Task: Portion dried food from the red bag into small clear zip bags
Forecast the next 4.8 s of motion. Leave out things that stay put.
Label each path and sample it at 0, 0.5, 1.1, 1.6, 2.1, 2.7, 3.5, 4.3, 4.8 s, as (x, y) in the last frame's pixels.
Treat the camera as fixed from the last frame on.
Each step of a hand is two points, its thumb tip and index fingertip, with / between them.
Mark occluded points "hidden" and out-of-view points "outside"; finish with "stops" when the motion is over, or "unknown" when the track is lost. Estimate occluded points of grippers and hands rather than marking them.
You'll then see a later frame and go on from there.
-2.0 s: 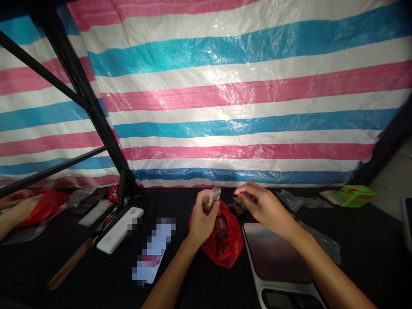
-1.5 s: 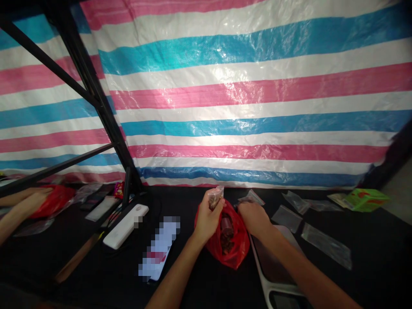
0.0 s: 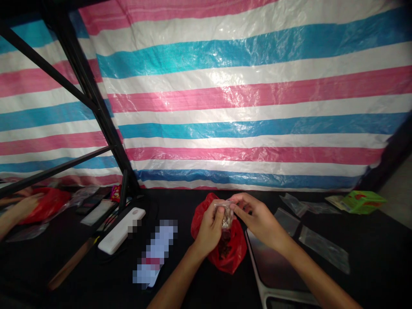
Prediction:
small clear zip bag of dried food: (226, 215) (281, 252) (281, 258) (281, 258) (271, 243) (207, 208) (202, 206) (202, 200) (219, 214)
small clear scoop cup: hidden hidden hidden hidden hidden (219, 232) (221, 226) (226, 212) (235, 212)
left hand: (223, 207)/(229, 206) (221, 210)/(229, 207) (224, 213)/(233, 215) (227, 216)/(235, 221) (241, 227)/(241, 218) (209, 194)/(210, 204) (208, 208)/(206, 204) (210, 200)/(207, 196) (229, 214)/(227, 210)
right hand: (232, 205)/(230, 201) (268, 228)/(263, 231) (298, 214)/(290, 213) (281, 224)/(274, 221) (265, 232)/(262, 217) (226, 235)/(217, 232) (222, 231)/(218, 224) (224, 215)/(221, 203) (230, 210)/(220, 202)

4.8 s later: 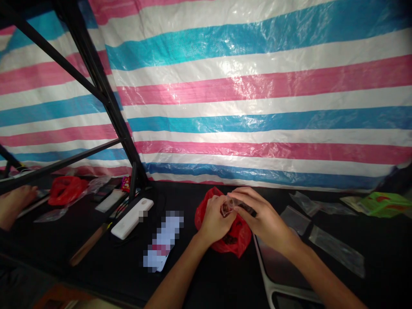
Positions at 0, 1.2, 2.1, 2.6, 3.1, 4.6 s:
small clear zip bag of dried food: (225, 209) (224, 209) (208, 199) (203, 200) (199, 198) (208, 198)
small clear scoop cup: (242, 207) (233, 204) (227, 224) (221, 224) (224, 217) (224, 221)
left hand: (235, 209)/(234, 205) (237, 206)/(234, 206) (215, 194)/(213, 194) (208, 191)/(208, 194) (205, 191)/(205, 192) (217, 192)/(215, 193)
right hand: (237, 205)/(227, 196) (238, 206)/(223, 201) (231, 227)/(222, 224) (223, 225)/(214, 221) (228, 219)/(218, 211) (227, 211)/(220, 199)

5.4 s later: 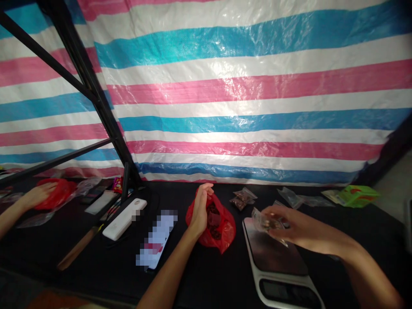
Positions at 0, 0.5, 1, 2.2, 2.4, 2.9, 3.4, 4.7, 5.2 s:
small clear zip bag of dried food: (270, 225) (274, 241) (274, 241) (245, 211) (225, 208) (224, 207) (239, 214) (270, 241) (271, 241)
left hand: (203, 191)/(212, 187) (207, 192)/(212, 192) (206, 192)/(212, 195) (201, 191)/(207, 193) stops
right hand: (268, 232)/(260, 223) (281, 211)/(273, 202) (280, 221)/(270, 208) (240, 214)/(233, 205) (224, 211)/(217, 203) (222, 210)/(215, 200) (234, 218)/(229, 203) (276, 230)/(271, 213) (290, 218)/(284, 216)

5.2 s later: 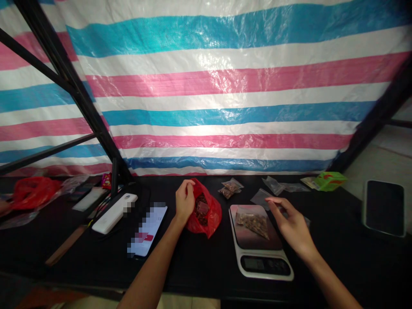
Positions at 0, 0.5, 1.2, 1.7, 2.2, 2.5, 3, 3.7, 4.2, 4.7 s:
small clear zip bag of dried food: (252, 224) (252, 224) (238, 216) (209, 211) (249, 214) (257, 217) (259, 220) (257, 220) (254, 207) (223, 198)
left hand: (190, 184)/(195, 186) (190, 184)/(195, 186) (190, 184)/(195, 186) (190, 184)/(196, 186) (190, 184)/(196, 186) (190, 185)/(196, 187) (190, 186)/(194, 186) (191, 194)/(193, 190) (201, 193)/(206, 192) (217, 197)/(221, 192)
right hand: (269, 202)/(265, 201) (259, 208)/(255, 207) (237, 219)/(231, 209) (211, 213)/(203, 205) (242, 216)/(240, 203) (259, 214)/(256, 202) (272, 206)/(266, 203) (264, 211)/(260, 206) (255, 208)/(259, 194) (229, 204)/(229, 187)

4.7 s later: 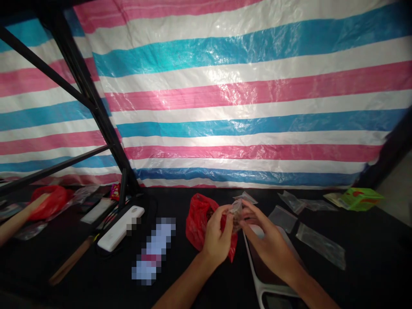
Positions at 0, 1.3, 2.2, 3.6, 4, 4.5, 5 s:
small clear zip bag of dried food: (236, 215) (249, 239) (253, 239) stops
left hand: (230, 215)/(233, 209) (240, 226)/(247, 230) (243, 230)/(250, 231) (248, 229)/(246, 235) (250, 231)/(250, 230) (248, 226)/(249, 230) (250, 229)/(248, 235)
right hand: (243, 223)/(243, 203) (256, 229)/(256, 235) (257, 230)/(255, 229) (253, 231)/(252, 236) (257, 230)/(255, 232) stops

